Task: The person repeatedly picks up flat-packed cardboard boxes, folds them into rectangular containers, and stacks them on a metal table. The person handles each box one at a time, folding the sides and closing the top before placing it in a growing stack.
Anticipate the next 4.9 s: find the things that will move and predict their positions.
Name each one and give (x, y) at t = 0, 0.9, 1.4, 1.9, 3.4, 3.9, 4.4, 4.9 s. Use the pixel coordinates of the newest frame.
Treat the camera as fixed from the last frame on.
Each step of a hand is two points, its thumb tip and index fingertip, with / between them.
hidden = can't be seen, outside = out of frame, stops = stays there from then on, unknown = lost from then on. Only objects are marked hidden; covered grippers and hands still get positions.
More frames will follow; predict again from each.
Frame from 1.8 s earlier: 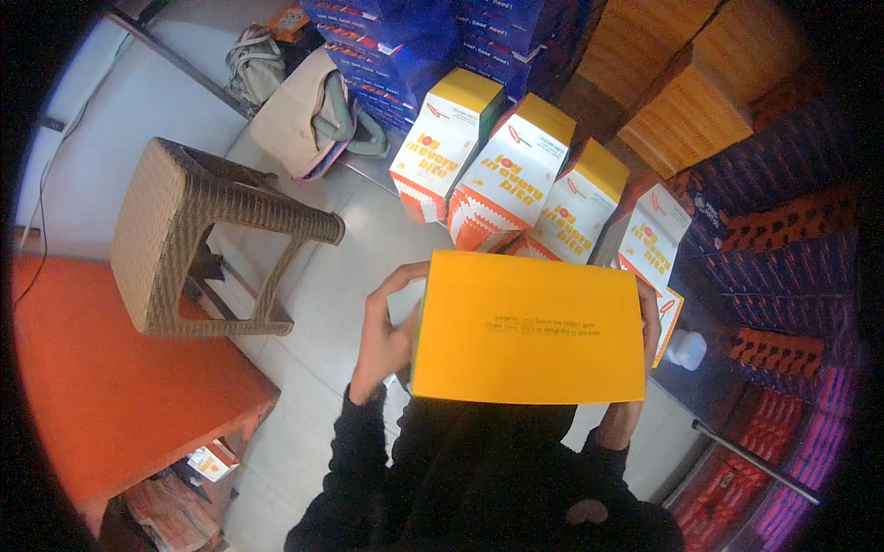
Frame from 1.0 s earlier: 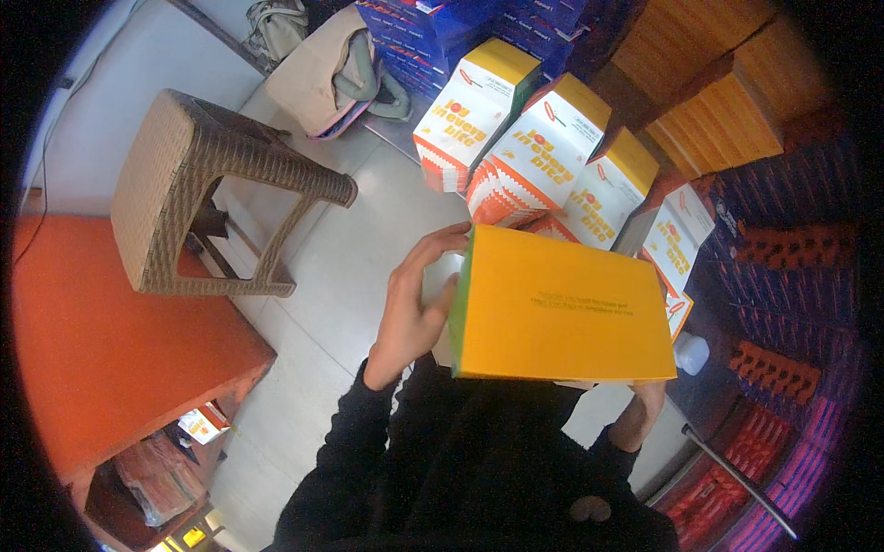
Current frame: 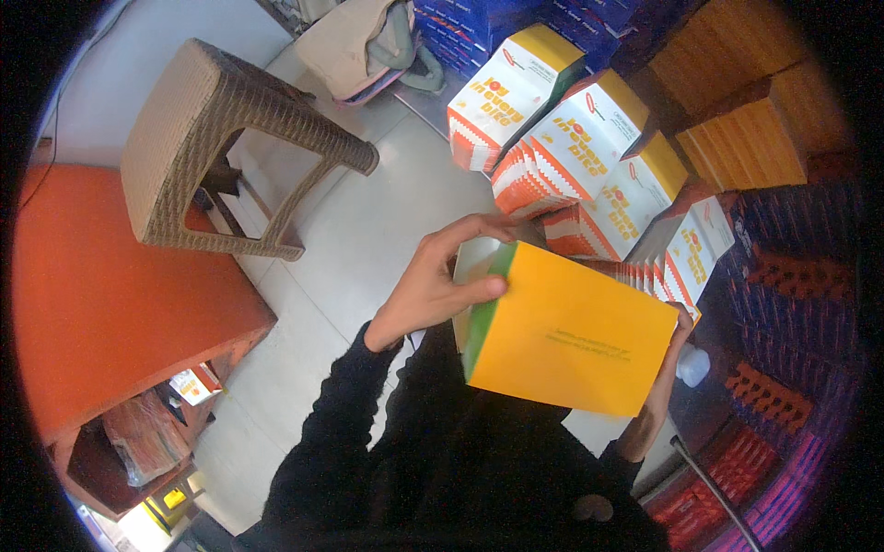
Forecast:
yellow and white printed cardboard box: (566, 328) (563, 302) (435, 10) (490, 70) (499, 103) (603, 70) (572, 65) (538, 53)
left hand: (510, 285)/(511, 235) (504, 262)/(532, 218) outside (459, 38)/outside outside (564, 78)/outside (576, 223)/(606, 26) (555, 152)/(547, 56)
right hand: (621, 343)/(666, 303) (610, 372)/(664, 302) (457, 108)/outside (456, 161)/(520, 34) (520, 180)/(529, 87) (620, 112)/(634, 79) (612, 97)/(571, 63) (594, 99)/(542, 71)

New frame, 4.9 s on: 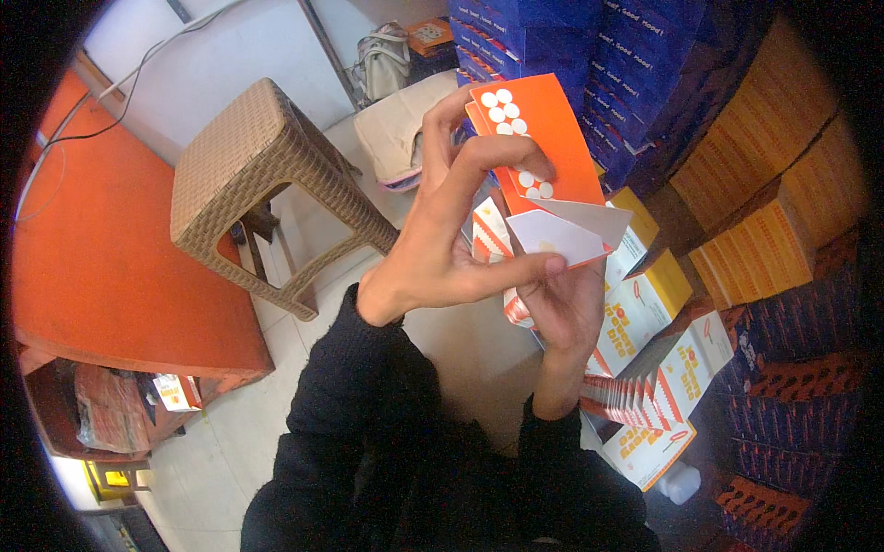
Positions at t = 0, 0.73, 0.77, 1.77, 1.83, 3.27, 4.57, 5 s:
yellow and white printed cardboard box: (546, 168) (554, 178) (555, 178) (578, 158) (578, 162) (621, 157) (617, 149) (613, 151)
left hand: (545, 262)/(544, 172) (543, 248)/(556, 255) (542, 244)/(558, 248) (553, 241)/(576, 209) (546, 230)/(576, 213) (571, 205)/(556, 144) (574, 236)/(591, 185) (561, 256)/(591, 209)
right hand: (598, 214)/(552, 186) (609, 216)/(572, 184) (609, 218)/(572, 186) (627, 230)/(594, 195) (627, 232)/(594, 199) (661, 230)/(667, 210) (665, 232)/(658, 220) (658, 240)/(650, 225)

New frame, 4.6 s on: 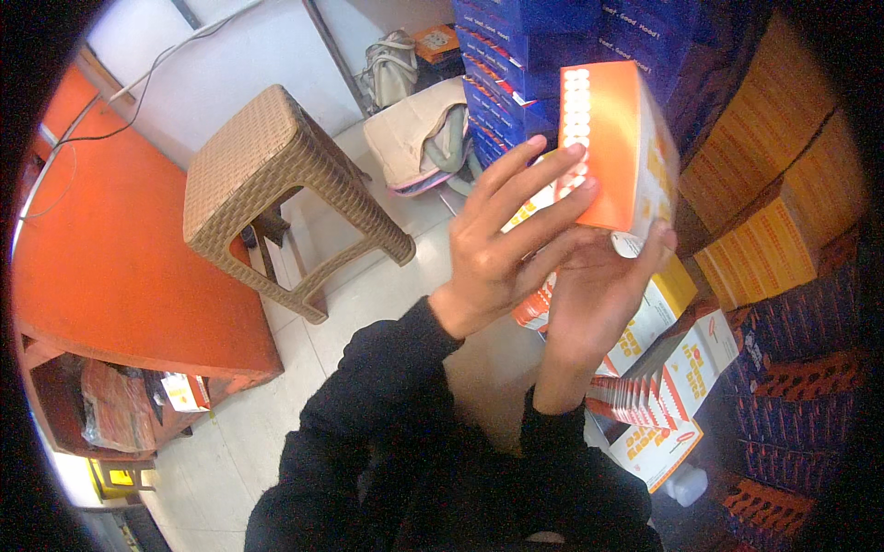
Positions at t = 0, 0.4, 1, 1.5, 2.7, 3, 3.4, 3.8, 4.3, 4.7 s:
yellow and white printed cardboard box: (616, 149) (614, 152) (620, 168) (668, 175) (599, 159) (546, 163) (548, 170) (486, 145) (771, 174) (811, 218)
left hand: (577, 234)/(591, 183) (565, 252)/(591, 205) (572, 240)/(588, 205) (551, 182)/(544, 184) (500, 140)/(468, 101) (506, 151)/(474, 107) (461, 148)/(484, 172) (417, 131)/(458, 145) (523, 389)/(514, 275) (504, 415)/(530, 368)
right hand: (664, 228)/(659, 218) (658, 235)/(651, 223) (651, 236)/(656, 235) (624, 220)/(694, 238) (626, 211)/(636, 176) (571, 224)/(607, 161) (562, 231)/(594, 174) (543, 229)/(593, 139) (788, 214)/(781, 200) (797, 217)/(804, 222)

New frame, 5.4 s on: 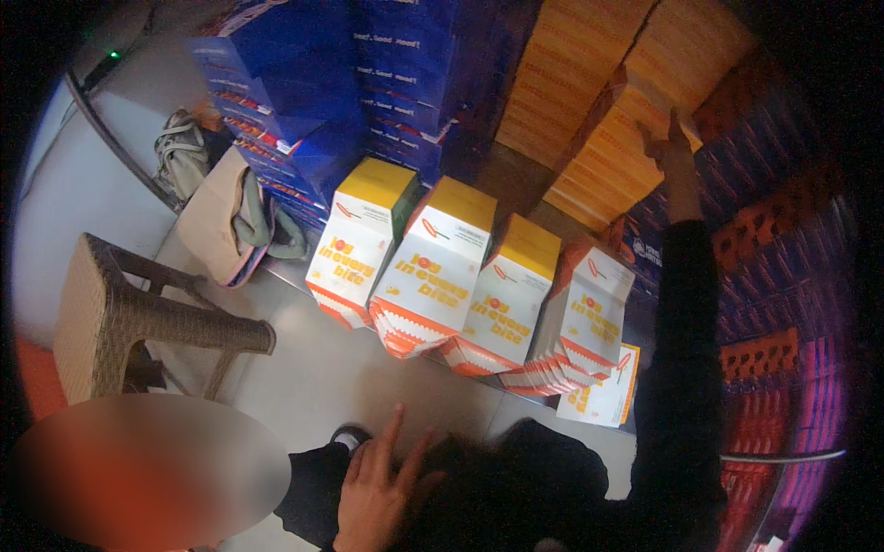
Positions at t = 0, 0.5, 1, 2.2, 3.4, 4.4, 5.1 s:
yellow and white printed cardboard box: (601, 392) (601, 392) (611, 399) (285, 323) (347, 342) (357, 336) (361, 280)
left hand: (434, 475)/(431, 431) (447, 492)/(452, 441) (461, 495)/(466, 456) (246, 356)/(180, 321) (309, 312)/(256, 239) (223, 309)/(232, 262) (339, 350)/(220, 269)
right hand: (639, 128)/(661, 102) (619, 386)/(649, 343) (617, 439)/(611, 417) (382, 292)/(336, 222) (452, 224)/(373, 216) (453, 240)/(433, 184) (460, 213)/(460, 154)

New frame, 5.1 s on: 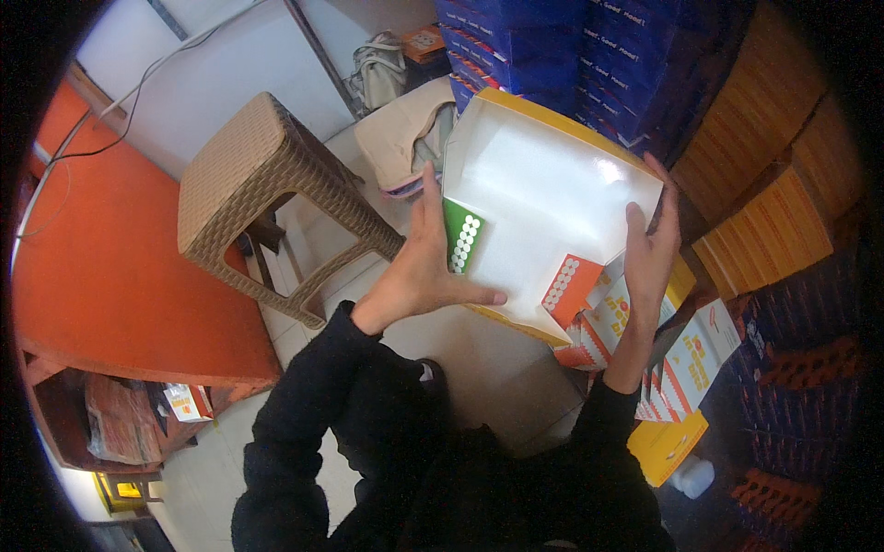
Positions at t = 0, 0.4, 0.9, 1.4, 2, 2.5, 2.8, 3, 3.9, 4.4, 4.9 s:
yellow and white printed cardboard box: (541, 221) (506, 166) (526, 159) (526, 151) (568, 182) (568, 206) (545, 188) (536, 191) (533, 203) (551, 208) (534, 228)
left hand: (491, 271)/(425, 158) (463, 230)/(408, 158) (427, 213)/(422, 155) (424, 203)/(420, 162) (444, 203)/(430, 173) (463, 185)/(453, 144) (448, 178)/(437, 137) (445, 180)/(432, 134) (464, 209)/(444, 169) (436, 211)/(431, 169) (440, 206)/(434, 173)
right hand: (634, 209)/(649, 161) (539, 234)/(609, 171) (611, 231)/(620, 186) (614, 217)/(629, 169) (619, 198)/(632, 183) (566, 186)/(580, 160) (545, 175)/(556, 149) (537, 170)/(548, 144) (605, 186)/(609, 160) (607, 211)/(619, 186) (611, 195)/(618, 165)

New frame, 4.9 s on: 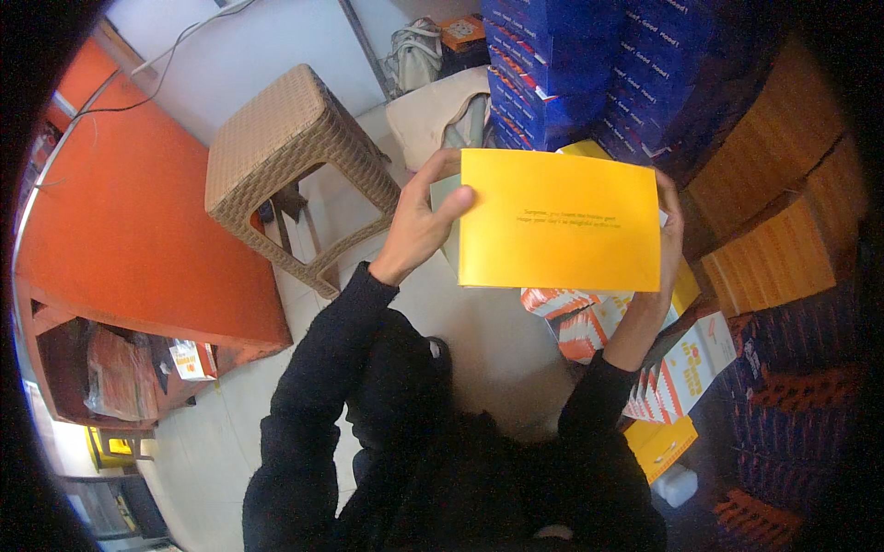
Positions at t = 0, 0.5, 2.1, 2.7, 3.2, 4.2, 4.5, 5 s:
yellow and white printed cardboard box: (557, 221) (545, 237) (509, 211) (557, 215) (527, 224) (512, 186) (608, 305) (846, 218)
left hand: (475, 189)/(469, 159) (483, 233)/(491, 185) (440, 170)/(485, 122) (499, 152)/(517, 176) (455, 141)/(493, 174) (461, 142)/(477, 164) (584, 220)/(566, 251) (574, 286)/(582, 275)
right hand: (630, 200)/(639, 173) (627, 208)/(630, 186) (462, 308)/(536, 175) (546, 269)/(555, 194) (511, 293)/(539, 206) (500, 327)/(563, 212) (601, 356)/(566, 338) unknown

